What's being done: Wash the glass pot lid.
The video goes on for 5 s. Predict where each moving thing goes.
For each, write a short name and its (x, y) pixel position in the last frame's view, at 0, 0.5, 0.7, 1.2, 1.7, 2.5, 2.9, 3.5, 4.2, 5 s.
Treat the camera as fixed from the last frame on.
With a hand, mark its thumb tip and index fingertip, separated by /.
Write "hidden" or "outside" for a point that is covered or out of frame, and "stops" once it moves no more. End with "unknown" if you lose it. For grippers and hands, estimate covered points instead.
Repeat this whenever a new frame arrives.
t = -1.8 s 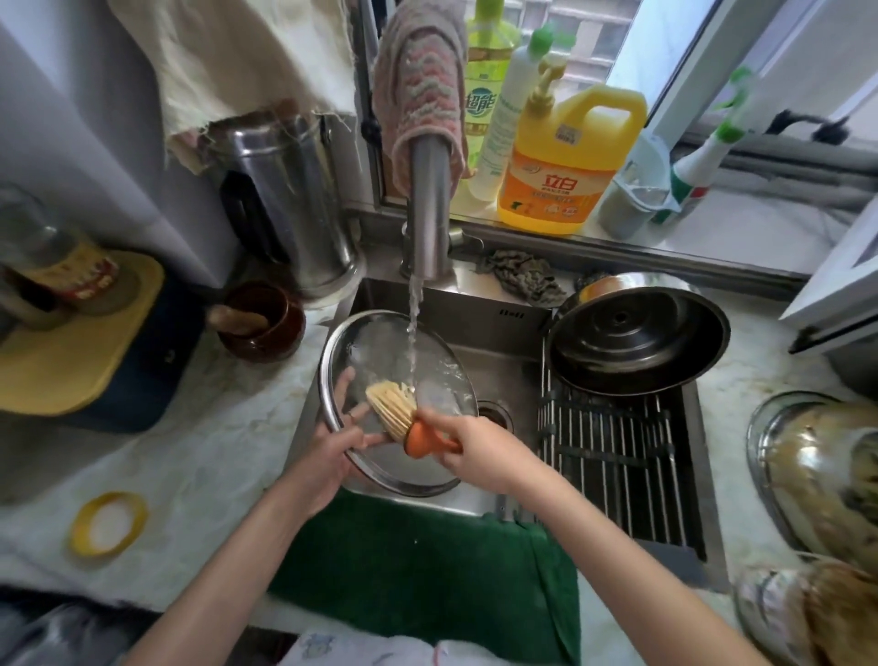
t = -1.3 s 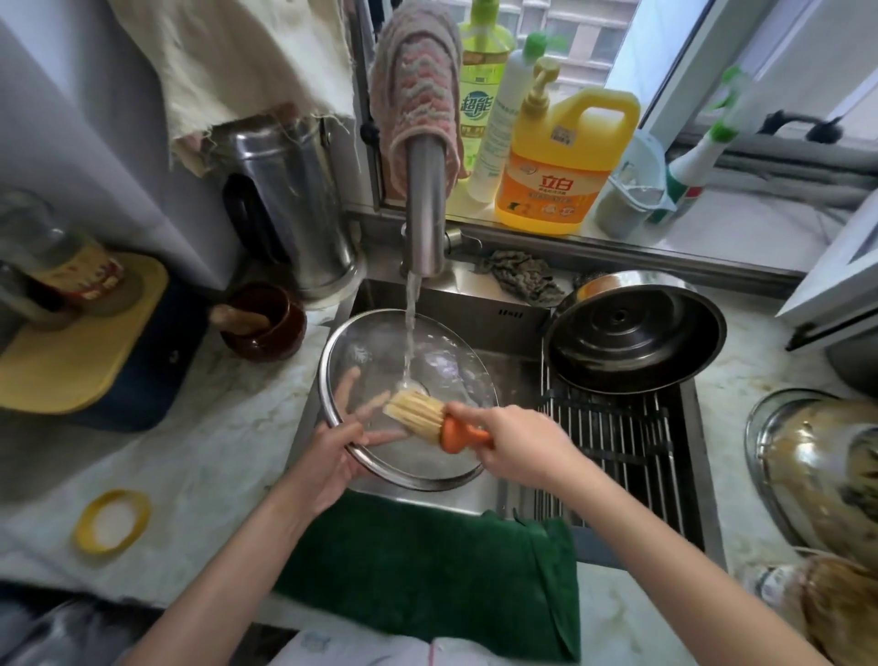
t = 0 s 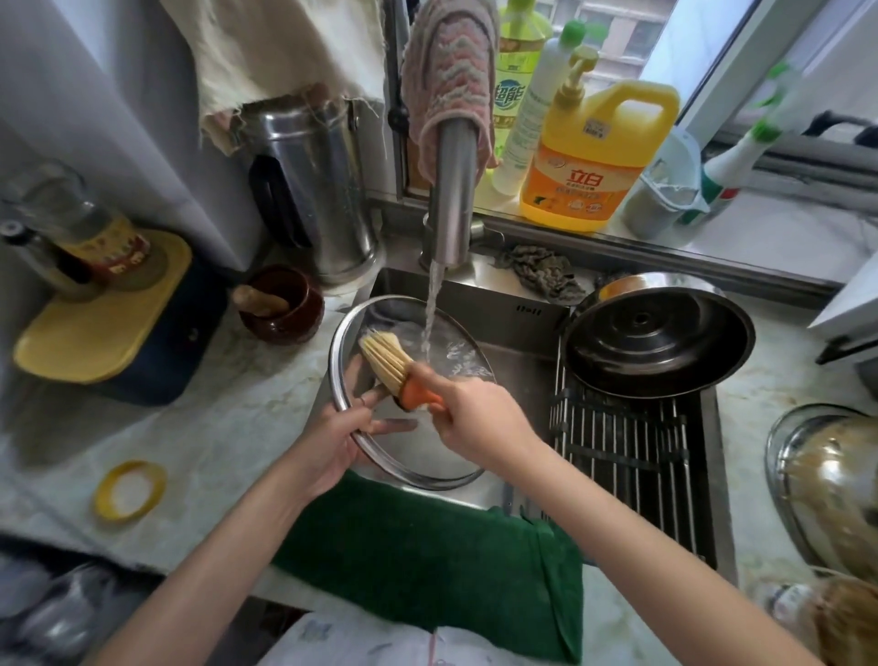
glass pot lid with steel rim: (413, 393) (398, 375) (403, 377) (403, 370) (444, 386) (439, 391) (418, 371) (443, 357) (479, 403) (489, 408)
dish brush with orange handle: (407, 384) (478, 420) (443, 445) (421, 396) (466, 430) (518, 411) (569, 373) (573, 386) (597, 432) (602, 431)
left hand: (387, 419)/(392, 354) (371, 407)/(359, 344) (374, 410)/(363, 343) (373, 407)/(362, 334) (399, 432)/(408, 354) (409, 424)/(402, 352) (378, 418)/(369, 333) (369, 359)/(384, 307) (478, 378)/(479, 331) (500, 398)/(516, 361)
right hand: (437, 404)/(408, 354) (499, 425)/(480, 395) (462, 453)/(436, 405) (450, 417)/(422, 368) (502, 441)/(456, 389) (545, 410)/(501, 380) (546, 392)/(551, 411) (513, 404)/(517, 357) (541, 441)/(548, 407) (544, 439)/(554, 407)

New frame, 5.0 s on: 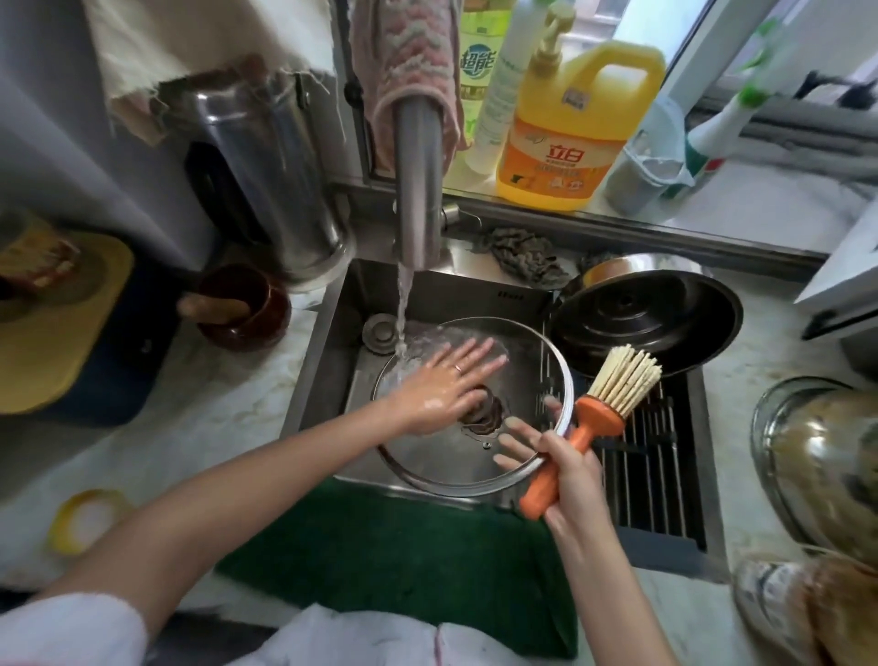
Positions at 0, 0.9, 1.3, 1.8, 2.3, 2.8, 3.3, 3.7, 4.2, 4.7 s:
glass pot lid with steel rim: (473, 406) (417, 379) (415, 341) (460, 380) (416, 347) (458, 376) (459, 408) (463, 405) (464, 384) (443, 374)
dish brush with orange handle: (593, 424) (530, 430) (540, 381) (592, 369) (546, 374) (583, 384) (582, 417) (584, 408) (580, 392) (558, 341)
left hand: (485, 394)/(499, 353) (354, 365)/(360, 314) (341, 357)/(346, 286) (377, 402)/(396, 347) (322, 358)/(345, 297) (494, 370)/(517, 332) (482, 374)/(506, 339) (501, 376)/(522, 340) (447, 474)/(466, 412) (431, 381)/(425, 363)
right hand: (533, 436)/(541, 401) (484, 433)/(476, 397) (482, 397)/(486, 372) (547, 413)/(539, 381) (490, 405)/(489, 374) (520, 418)/(525, 383) (518, 447)/(523, 414) (521, 440)/(527, 409) (522, 414)/(526, 390) (528, 360)/(523, 346)

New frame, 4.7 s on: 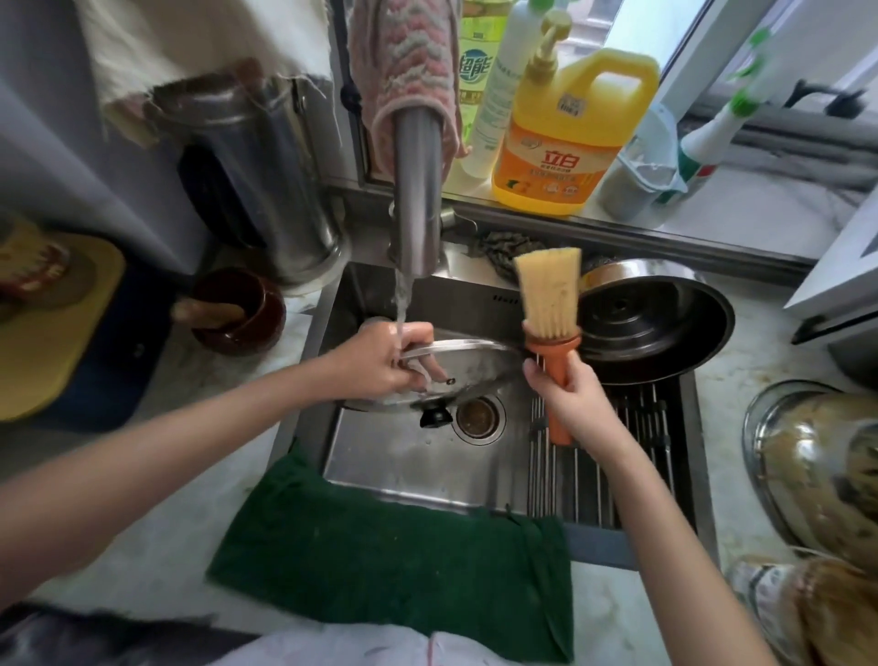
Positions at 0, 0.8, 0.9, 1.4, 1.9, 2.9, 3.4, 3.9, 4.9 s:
glass pot lid with steel rim: (439, 376) (426, 400) (424, 400) (412, 406) (379, 401) (446, 387) (437, 387) (394, 414) (405, 388)
dish brush with orange handle: (553, 343) (507, 370) (507, 374) (484, 361) (470, 366) (549, 386) (540, 371) (481, 365) (491, 352)
left hand: (427, 384)/(420, 366) (458, 340)/(449, 302) (452, 317)/(445, 288) (414, 307)/(400, 283) (427, 372)/(438, 327) (421, 373)/(426, 351) (409, 349)/(414, 325) (425, 338)/(431, 305) (416, 430)/(426, 382)
right hand: (523, 362)/(518, 348) (444, 406)/(458, 386) (439, 417)/(452, 387) (428, 420)/(430, 377) (419, 407)/(425, 392) (496, 405)/(501, 396) (484, 412)/(490, 391) (431, 409)/(437, 386) (443, 396)/(452, 377)

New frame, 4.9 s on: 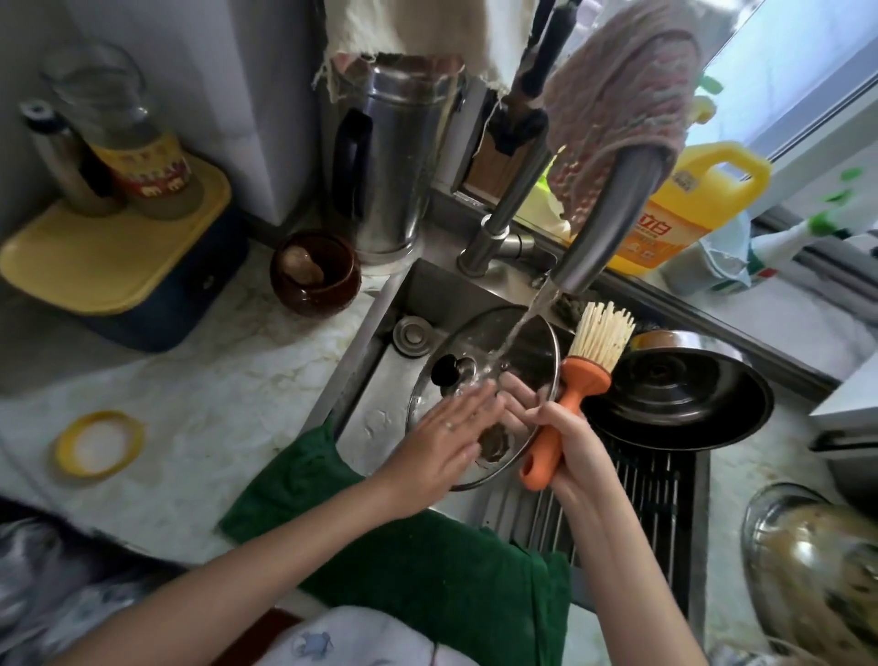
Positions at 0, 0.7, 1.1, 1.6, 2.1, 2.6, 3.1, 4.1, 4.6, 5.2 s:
glass pot lid with steel rim: (483, 395) (452, 421) (504, 365) (514, 332) (511, 368) (475, 389) (481, 398) (472, 375) (510, 350) (523, 371)
dish brush with orange handle: (580, 384) (493, 413) (577, 391) (542, 378) (521, 406) (523, 429) (518, 414) (590, 445) (618, 397) (618, 426)
left hand: (475, 439)/(501, 396) (494, 386)/(501, 403) (444, 398)/(465, 327) (460, 383)/(474, 302) (455, 407)/(469, 326) (421, 427)/(439, 346) (428, 440)/(446, 353) (422, 423)/(437, 333) (451, 399)/(474, 313) (452, 382)/(489, 324)
right hand: (517, 413)/(536, 397) (496, 475)/(480, 443) (569, 412)/(579, 372) (567, 398)/(519, 361) (546, 419)/(501, 381) (541, 429)/(511, 400) (547, 435)/(509, 388) (573, 455)/(584, 420) (565, 398)/(555, 379) (568, 434)/(568, 417)

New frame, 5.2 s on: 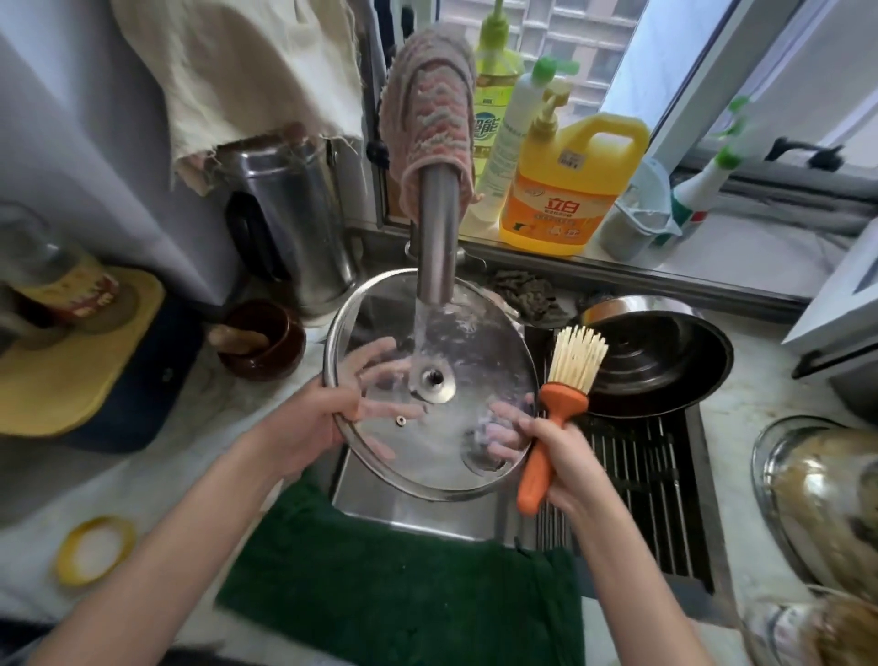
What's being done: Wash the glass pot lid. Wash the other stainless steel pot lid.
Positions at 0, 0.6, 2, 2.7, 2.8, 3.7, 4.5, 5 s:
glass pot lid with steel rim: (432, 383) (497, 373) (615, 373) (606, 357) (623, 363) (638, 365) stops
dish brush with orange handle: (560, 408) (629, 408) (712, 361) (789, 463) outside outside (701, 337) (508, 392)
domed stainless steel pot lid: (825, 508) (825, 508) (825, 508) (825, 508) (825, 508) (793, 483) (543, 383) (436, 405)
left hand: (367, 412)/(401, 347) (448, 412)/(457, 386) (557, 371)/(556, 382) (566, 369)/(532, 339) (600, 390)/(565, 335) (630, 452)/(620, 415) (479, 382)/(509, 389) (381, 376)/(402, 393)
right hand: (516, 428)/(510, 412) (586, 413)/(599, 388) (732, 365)/(726, 331) (815, 478)/(800, 443) outside outside (665, 364)/(674, 367) (490, 415)/(491, 408)

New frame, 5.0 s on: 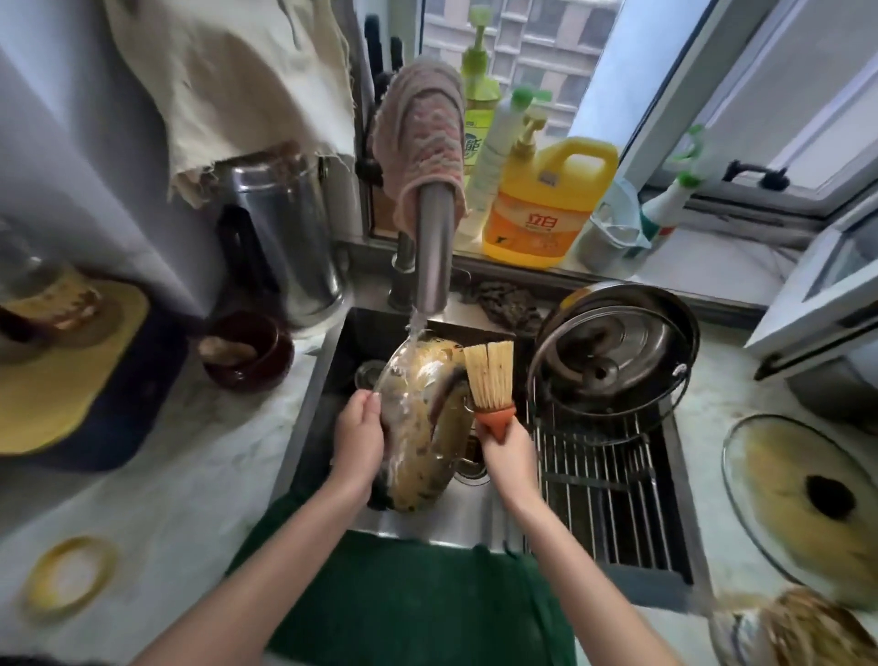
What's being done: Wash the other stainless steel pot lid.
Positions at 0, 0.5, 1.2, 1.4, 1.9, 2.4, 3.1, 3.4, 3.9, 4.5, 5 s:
dish brush with orange handle: (494, 405) (455, 421) (464, 422) (453, 417) (398, 446) (480, 376) (483, 381) (445, 418) (441, 486) (436, 492) (482, 490)
domed stainless steel pot lid: (423, 422) (399, 448) (392, 436) (387, 438) (401, 423) (414, 442) (422, 446) (424, 464) (424, 460) (416, 464) (406, 460)
left hand: (372, 392)/(393, 407) (375, 421)/(381, 438) (361, 404)/(373, 419) (359, 398)/(371, 413) (344, 411)/(360, 425) (397, 413)/(381, 432) (370, 421)/(383, 439) (373, 420)/(385, 430) (379, 414)/(404, 433) (375, 435)/(381, 442) (362, 432)/(365, 443)
right hand: (478, 427)/(479, 421) (444, 435)/(452, 398) (424, 414)/(414, 385) (421, 407)/(415, 375) (375, 472)/(366, 429) (428, 372)/(421, 359) (423, 382)/(421, 377) (409, 410)/(399, 391) (414, 474)/(409, 442) (412, 485)/(400, 453) (452, 472)/(440, 444)

